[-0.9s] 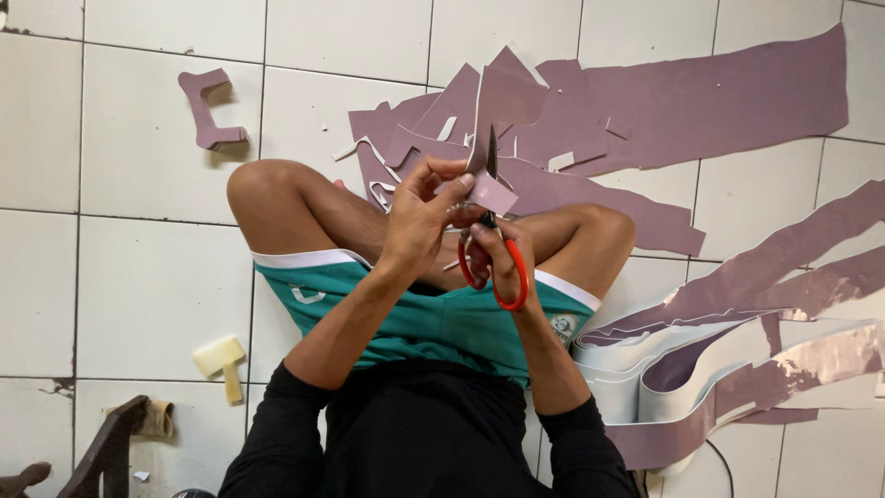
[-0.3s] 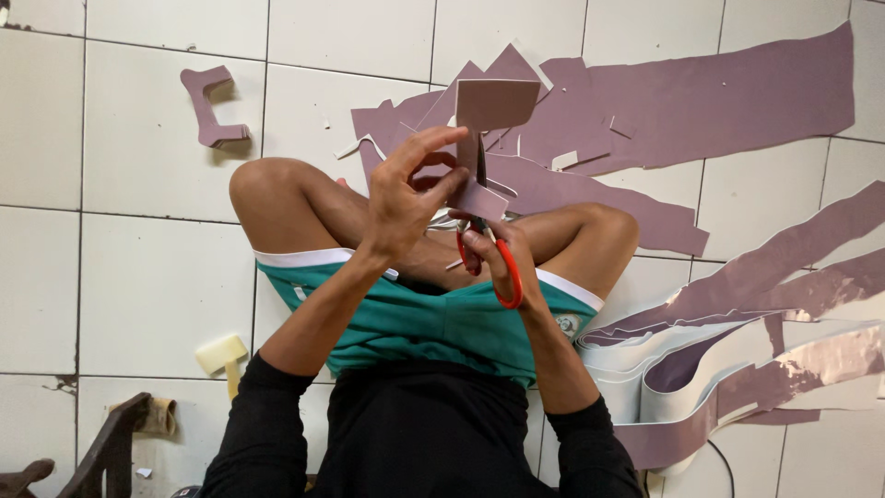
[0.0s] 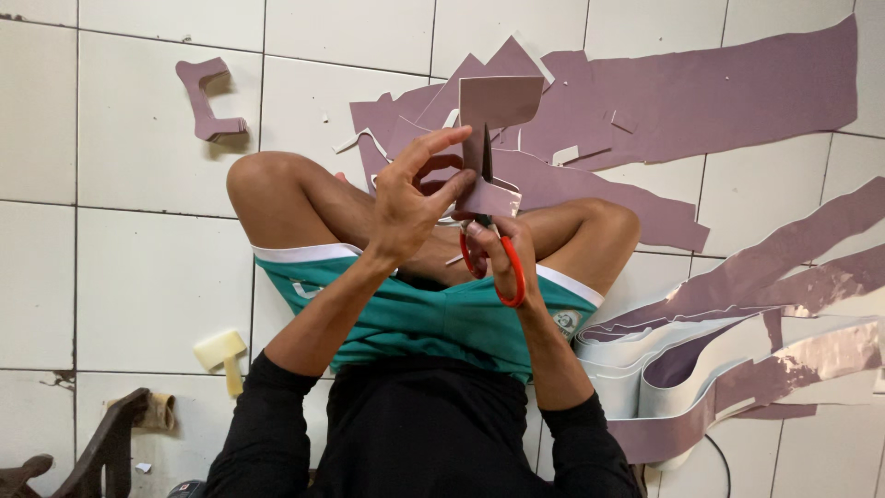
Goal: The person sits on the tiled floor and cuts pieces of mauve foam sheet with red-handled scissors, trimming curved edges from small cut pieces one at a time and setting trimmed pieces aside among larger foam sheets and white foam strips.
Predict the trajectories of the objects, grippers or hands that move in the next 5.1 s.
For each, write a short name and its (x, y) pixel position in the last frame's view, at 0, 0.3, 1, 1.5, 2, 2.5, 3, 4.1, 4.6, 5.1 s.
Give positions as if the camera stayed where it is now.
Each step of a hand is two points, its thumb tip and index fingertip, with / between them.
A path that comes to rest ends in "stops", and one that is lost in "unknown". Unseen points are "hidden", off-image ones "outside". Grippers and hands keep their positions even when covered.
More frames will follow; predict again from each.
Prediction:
red-handled scissors: (484, 221) (488, 222) (493, 237) (493, 239) (493, 227) (492, 218) (492, 214) (485, 227) stops
C-shaped mauve foam piece: (473, 147) (475, 149) (478, 172) (481, 188) (482, 204) (498, 205) (527, 194) (430, 217) (428, 220) (417, 214)
left hand: (470, 179)/(467, 130) (475, 183)/(468, 131) (468, 178)/(466, 140) (469, 171)/(458, 114) (467, 165)/(474, 145) (465, 168)/(466, 154) (467, 175)/(465, 162) (440, 163)/(433, 157) (442, 166)/(434, 159) (452, 181)/(447, 171)
right hand: (475, 226)/(455, 220) (476, 227)/(462, 229) (477, 224)/(464, 207) (478, 231)/(468, 234) (481, 228)/(462, 216) (489, 221)/(462, 227) (488, 221)/(470, 240) (473, 233)/(466, 224) (468, 236)/(463, 233) (477, 241)/(468, 219)

